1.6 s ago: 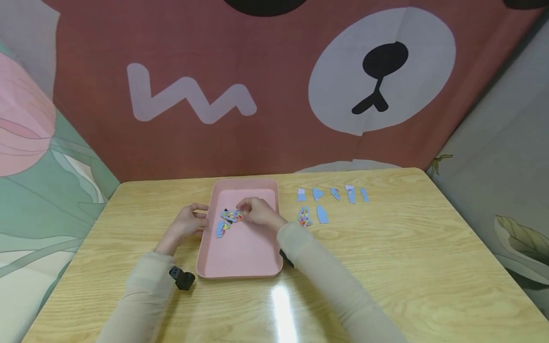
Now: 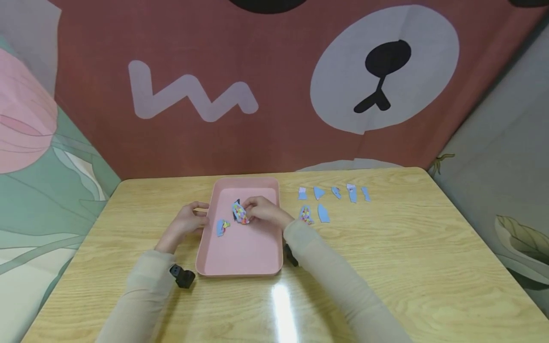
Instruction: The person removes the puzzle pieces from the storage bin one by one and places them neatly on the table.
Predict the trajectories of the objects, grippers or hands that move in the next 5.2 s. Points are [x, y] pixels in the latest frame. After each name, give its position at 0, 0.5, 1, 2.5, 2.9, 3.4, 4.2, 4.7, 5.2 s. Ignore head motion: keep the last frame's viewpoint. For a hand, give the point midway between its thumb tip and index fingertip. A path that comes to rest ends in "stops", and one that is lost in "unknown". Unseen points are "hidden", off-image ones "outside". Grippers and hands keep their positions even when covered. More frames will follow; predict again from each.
large multicolored puzzle piece: [240, 213] [241, 212] [242, 211] [280, 199] [305, 197] [326, 201] [341, 212] stops
blue puzzle piece with black back: [238, 202] [238, 200] [237, 201] [237, 216] stops
right hand: [245, 213] [245, 211] [245, 207] [284, 191] [308, 189] [331, 193] [345, 204] stops

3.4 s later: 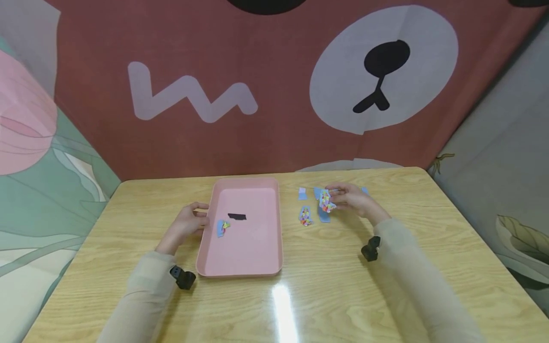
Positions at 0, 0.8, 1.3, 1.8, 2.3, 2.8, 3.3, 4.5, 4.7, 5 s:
large multicolored puzzle piece: [326, 201] [341, 212] stops
right hand: [330, 193] [345, 204] [348, 206] [348, 207] [349, 207] [344, 193] [313, 181] [250, 201] [248, 204] [244, 208]

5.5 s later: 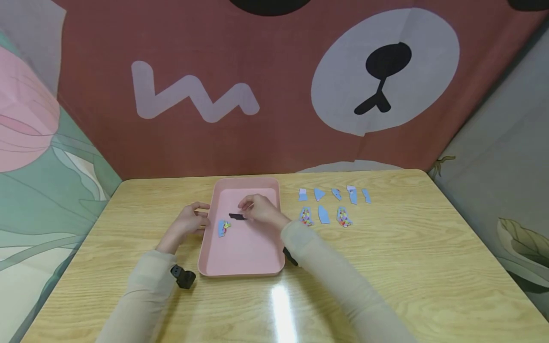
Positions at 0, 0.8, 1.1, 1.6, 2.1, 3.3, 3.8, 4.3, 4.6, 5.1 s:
blue puzzle piece with black back: [238, 216] [238, 217] [238, 218] [238, 217] [246, 207] [296, 192] [316, 192] [333, 196] [342, 201] [352, 208]
right hand: [243, 213] [241, 219] [241, 220] [245, 216] [250, 207] [299, 188] [319, 189] [336, 193] [346, 198] [357, 205]

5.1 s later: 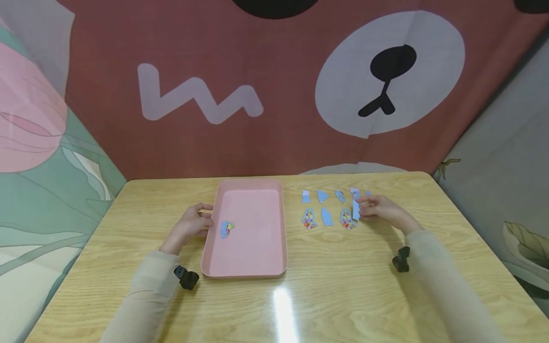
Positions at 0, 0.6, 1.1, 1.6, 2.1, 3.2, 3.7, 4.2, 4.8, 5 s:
right hand: [361, 207] [367, 213] [368, 214] [368, 213] [369, 210] [306, 173] [265, 180] [240, 189] [228, 204] [228, 210]

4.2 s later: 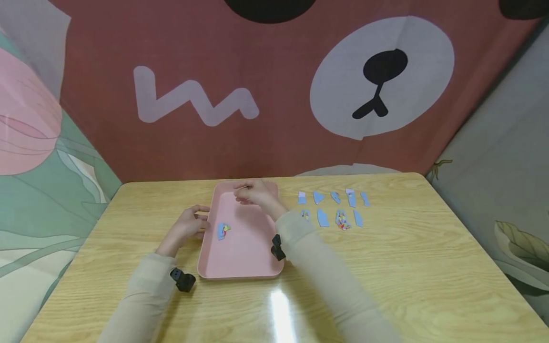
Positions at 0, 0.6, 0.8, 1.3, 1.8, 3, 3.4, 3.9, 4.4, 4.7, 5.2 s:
blue puzzle piece with colorful tip: [223, 231] [223, 231] [223, 231] [223, 231] [222, 230] [224, 229] [228, 217] [248, 203] [276, 199] [290, 198] [319, 197]
right hand: [236, 191] [225, 205] [225, 212] [227, 223] [223, 229] [225, 227] [231, 213] [249, 198] [278, 194] [293, 192] [324, 191]

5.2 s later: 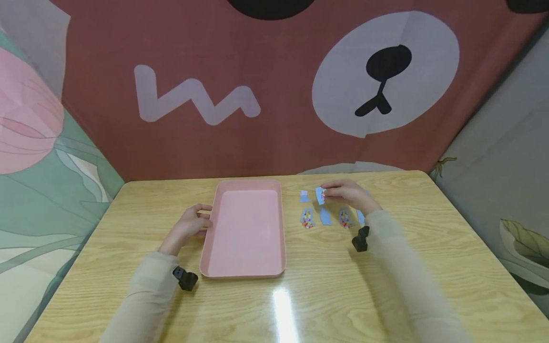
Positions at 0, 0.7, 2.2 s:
blue puzzle piece with colorful tip: [321, 195] [352, 199] [374, 216]
right hand: [326, 190] [358, 195] [378, 211]

